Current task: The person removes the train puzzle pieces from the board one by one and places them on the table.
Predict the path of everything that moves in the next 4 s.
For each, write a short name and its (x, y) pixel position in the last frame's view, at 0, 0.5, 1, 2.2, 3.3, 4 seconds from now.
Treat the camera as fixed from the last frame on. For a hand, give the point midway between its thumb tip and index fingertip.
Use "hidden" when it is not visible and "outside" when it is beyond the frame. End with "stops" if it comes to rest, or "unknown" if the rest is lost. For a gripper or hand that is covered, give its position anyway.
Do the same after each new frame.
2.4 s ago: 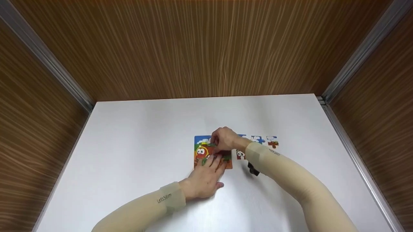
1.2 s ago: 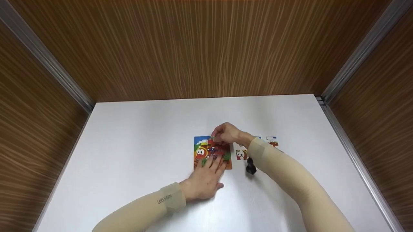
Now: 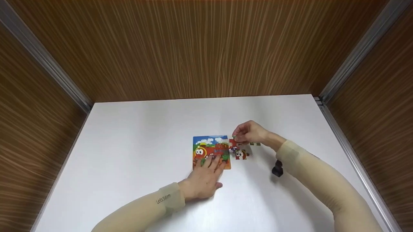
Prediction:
red puzzle piece with blue wheels: (233, 146) (248, 152) (257, 155) stops
right hand: (238, 137) (252, 143) (260, 147) (259, 147) (240, 142) (222, 149)

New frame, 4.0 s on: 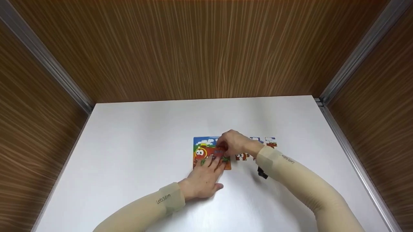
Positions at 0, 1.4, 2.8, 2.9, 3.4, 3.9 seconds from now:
red train carriage puzzle piece: (223, 153) (222, 151) (273, 153) stops
right hand: (223, 149) (224, 146) (275, 148) (275, 150) (275, 151) (271, 147)

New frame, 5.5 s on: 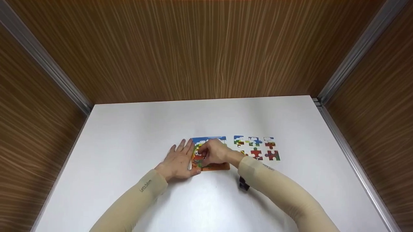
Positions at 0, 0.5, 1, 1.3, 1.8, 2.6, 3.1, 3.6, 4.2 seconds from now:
corner puzzle piece with round green cactus: (200, 163) (200, 162) (200, 162) (204, 161) (219, 157) (240, 171) (242, 173) stops
right hand: (203, 159) (204, 160) (205, 155) (208, 151) (222, 147) (245, 163) (245, 165) (247, 166) (245, 160)

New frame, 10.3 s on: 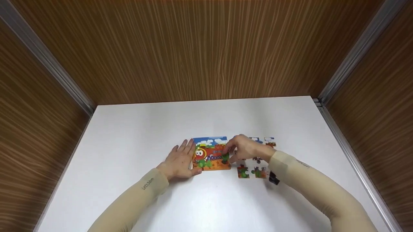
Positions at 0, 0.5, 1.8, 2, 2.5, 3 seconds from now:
orange corner puzzle piece with small cactus: (224, 162) (223, 162) (241, 159) (251, 161) (273, 169) (279, 172)
right hand: (230, 157) (225, 158) (245, 153) (255, 155) (277, 162) (282, 165)

